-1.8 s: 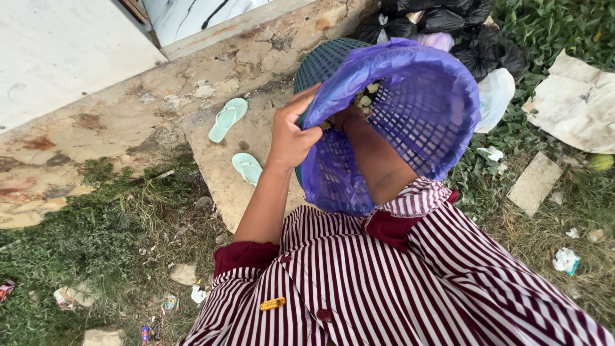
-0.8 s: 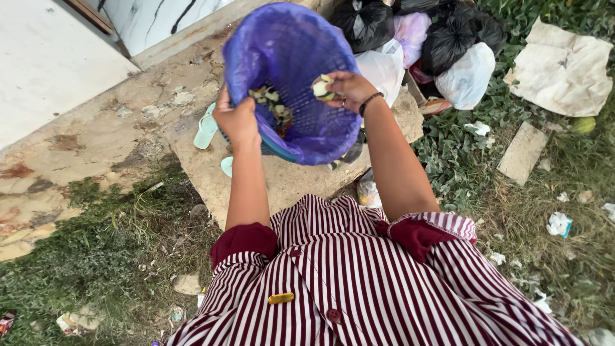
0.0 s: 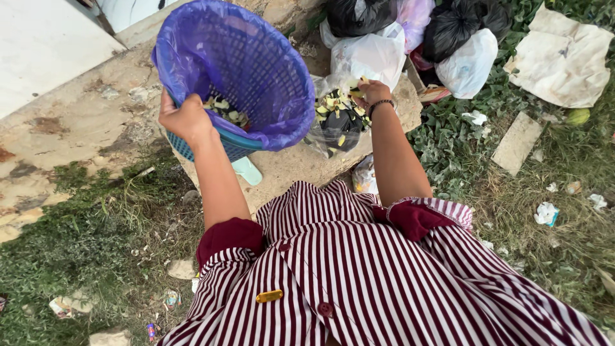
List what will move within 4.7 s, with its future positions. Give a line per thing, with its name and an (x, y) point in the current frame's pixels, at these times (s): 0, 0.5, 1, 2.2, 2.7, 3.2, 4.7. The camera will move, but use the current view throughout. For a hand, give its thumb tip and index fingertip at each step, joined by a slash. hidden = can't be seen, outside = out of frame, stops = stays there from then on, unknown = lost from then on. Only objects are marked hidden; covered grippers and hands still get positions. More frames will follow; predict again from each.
teal basket with purple liner: (233, 82) (248, 79) (251, 76) (243, 77) (267, 89) (320, 82) (340, 87)
left hand: (197, 98)/(177, 70) (208, 93)/(189, 63) (209, 94)/(191, 63) (205, 97)/(187, 68) (228, 99)/(213, 64) (256, 106)/(251, 64) (275, 113)/(281, 72)
right hand: (360, 84)/(361, 82) (363, 89)/(366, 85) (369, 93)/(367, 92) (376, 92)/(373, 88) (305, 64)/(297, 64) (282, 103)/(278, 92) (288, 100)/(287, 87)

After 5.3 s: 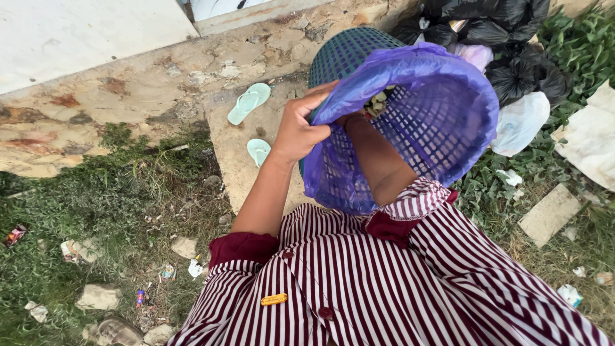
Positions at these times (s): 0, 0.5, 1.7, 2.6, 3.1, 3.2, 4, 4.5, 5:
teal basket with purple liner: (396, 120) (400, 116) (297, 93) (313, 92) (326, 94) (338, 94) (383, 106) (382, 101) (380, 100)
left hand: (324, 129)/(342, 89) (326, 128)/(342, 88) (273, 92)/(264, 61) (275, 93)/(266, 60) (291, 97)/(287, 59) (301, 97)/(298, 60) (320, 109)/(328, 69) (319, 107)/(327, 66) (317, 104)/(322, 64)
right hand: (330, 116)/(332, 105) (330, 115)/(331, 105) (389, 112)/(391, 113) (413, 121)/(413, 122) (368, 103)/(366, 102) (353, 104)/(351, 101) (355, 91)/(363, 79) (352, 96)/(361, 81) (353, 98)/(356, 95)

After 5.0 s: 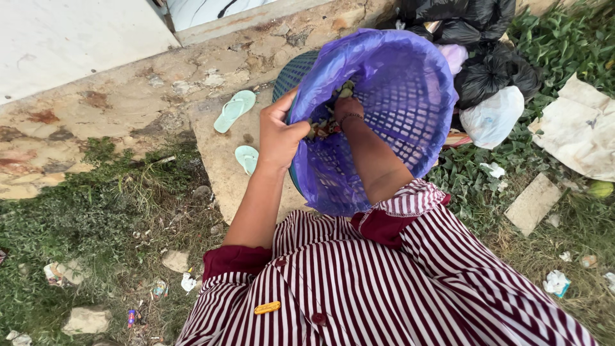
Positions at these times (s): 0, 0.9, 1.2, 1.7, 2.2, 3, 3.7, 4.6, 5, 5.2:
teal basket with purple liner: (368, 117) (328, 105) (302, 106) (300, 102) (302, 101) (309, 100) (353, 117) (378, 121) stops
handful of vegetable peels: (346, 91) (389, 104) (402, 130) (392, 126) hidden hidden hidden hidden hidden hidden
left hand: (306, 124)/(308, 84) (288, 105)/(281, 75) (270, 106)/(263, 78) (264, 107)/(258, 80) (267, 106)/(259, 79) (272, 105)/(261, 76) (303, 123)/(301, 86) (316, 130)/(317, 90) stops
right hand: (339, 109)/(342, 105) (390, 103)/(393, 104) (402, 126)/(402, 129) (395, 118)/(394, 116) (401, 131)/(402, 133) (402, 122)/(398, 122) (335, 124)/(334, 120) (328, 137)/(344, 114) (333, 140)/(342, 125) (329, 144)/(340, 127)

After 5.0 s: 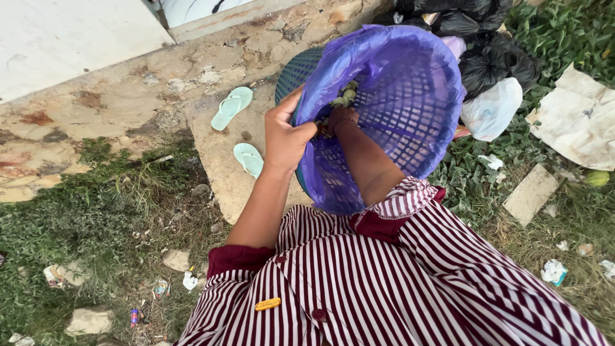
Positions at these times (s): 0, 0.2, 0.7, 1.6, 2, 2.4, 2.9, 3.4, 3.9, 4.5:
teal basket with purple liner: (373, 115) (371, 115) (368, 115) (333, 97) (293, 89) (279, 76) (276, 63) (262, 55) (267, 52) (270, 82)
clear plastic bag of scraps: (374, 144) (374, 144) (374, 144) (374, 144) (374, 144) (374, 144) (374, 144) (361, 110) (363, 111) (375, 106)
handful of vegetable peels: hidden hidden hidden (343, 117) (388, 116) (378, 131) (368, 116) (370, 116) (372, 111) hidden
left hand: (311, 125)/(313, 83) (310, 125)/(313, 83) (307, 124)/(310, 82) (294, 104)/(287, 70) (265, 99)/(247, 71) (249, 94)/(232, 70) (245, 88)/(230, 85) (237, 92)/(221, 94) (259, 90)/(247, 106) (345, 108)/(336, 95)
right hand: (328, 134)/(337, 118) (325, 138)/(335, 120) (319, 147)/(320, 132) (332, 113)/(332, 108) (388, 104)/(385, 102) (381, 118)/(380, 120) (374, 103)/(373, 103) (374, 106)/(374, 107) (382, 110)/(380, 107) (384, 116)/(385, 107)

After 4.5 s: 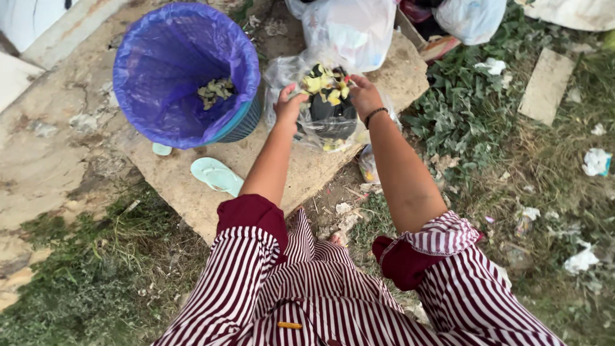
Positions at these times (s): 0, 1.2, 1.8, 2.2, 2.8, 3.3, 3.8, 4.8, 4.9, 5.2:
clear plastic bag of scraps: (322, 101) (336, 121) (339, 120) (346, 114) (356, 109) (360, 113) (351, 112) (345, 116) (345, 114) (339, 116)
left hand: (305, 99)/(292, 88) (295, 95)/(293, 99) (292, 82)/(288, 86) (280, 74)/(280, 75) (297, 93)/(269, 70) (302, 98)/(281, 78) (278, 56)/(269, 59) (281, 78)/(272, 66) stops
right hand: (351, 88)/(349, 77) (394, 62)/(396, 53) (390, 71)/(384, 66) (387, 55)/(384, 52) (387, 70)/(392, 62) (390, 71)/(394, 62) (382, 51)/(373, 46) (376, 68)/(372, 57) (374, 74)/(373, 59) (374, 75)/(364, 52)

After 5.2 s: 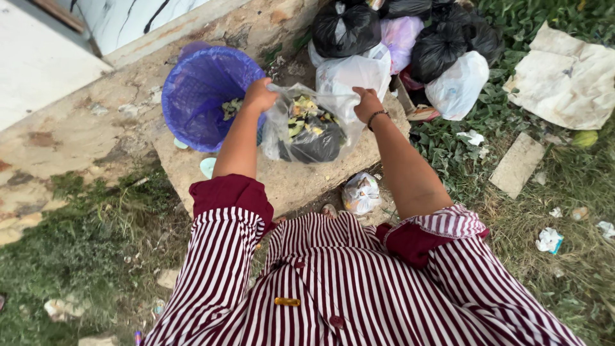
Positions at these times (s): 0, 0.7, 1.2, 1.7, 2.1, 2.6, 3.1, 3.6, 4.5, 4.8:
teal basket with purple liner: (213, 99) (226, 100) (241, 86) (251, 97) (256, 106) (262, 117) (268, 124) (278, 122) (283, 118) (276, 105)
clear plastic bag of scraps: (307, 125) (286, 133) (310, 114) stops
left hand: (277, 93)/(270, 79) (210, 122)/(200, 120) (221, 124)/(210, 129) (213, 109)/(211, 115) (211, 63)/(200, 53) (217, 73)/(205, 56) (226, 80)/(213, 59) (235, 80)/(223, 58) (234, 76)/(225, 57) (224, 62)/(218, 48)
right hand: (359, 109)/(355, 88) (286, 99)/(279, 83) (286, 107)/(283, 94) (297, 113)/(294, 99) (276, 109)/(274, 98) (269, 99)/(262, 79) (279, 103)/(281, 90) (274, 120)/(281, 91) (277, 112)/(282, 106) (288, 119)/(287, 117)

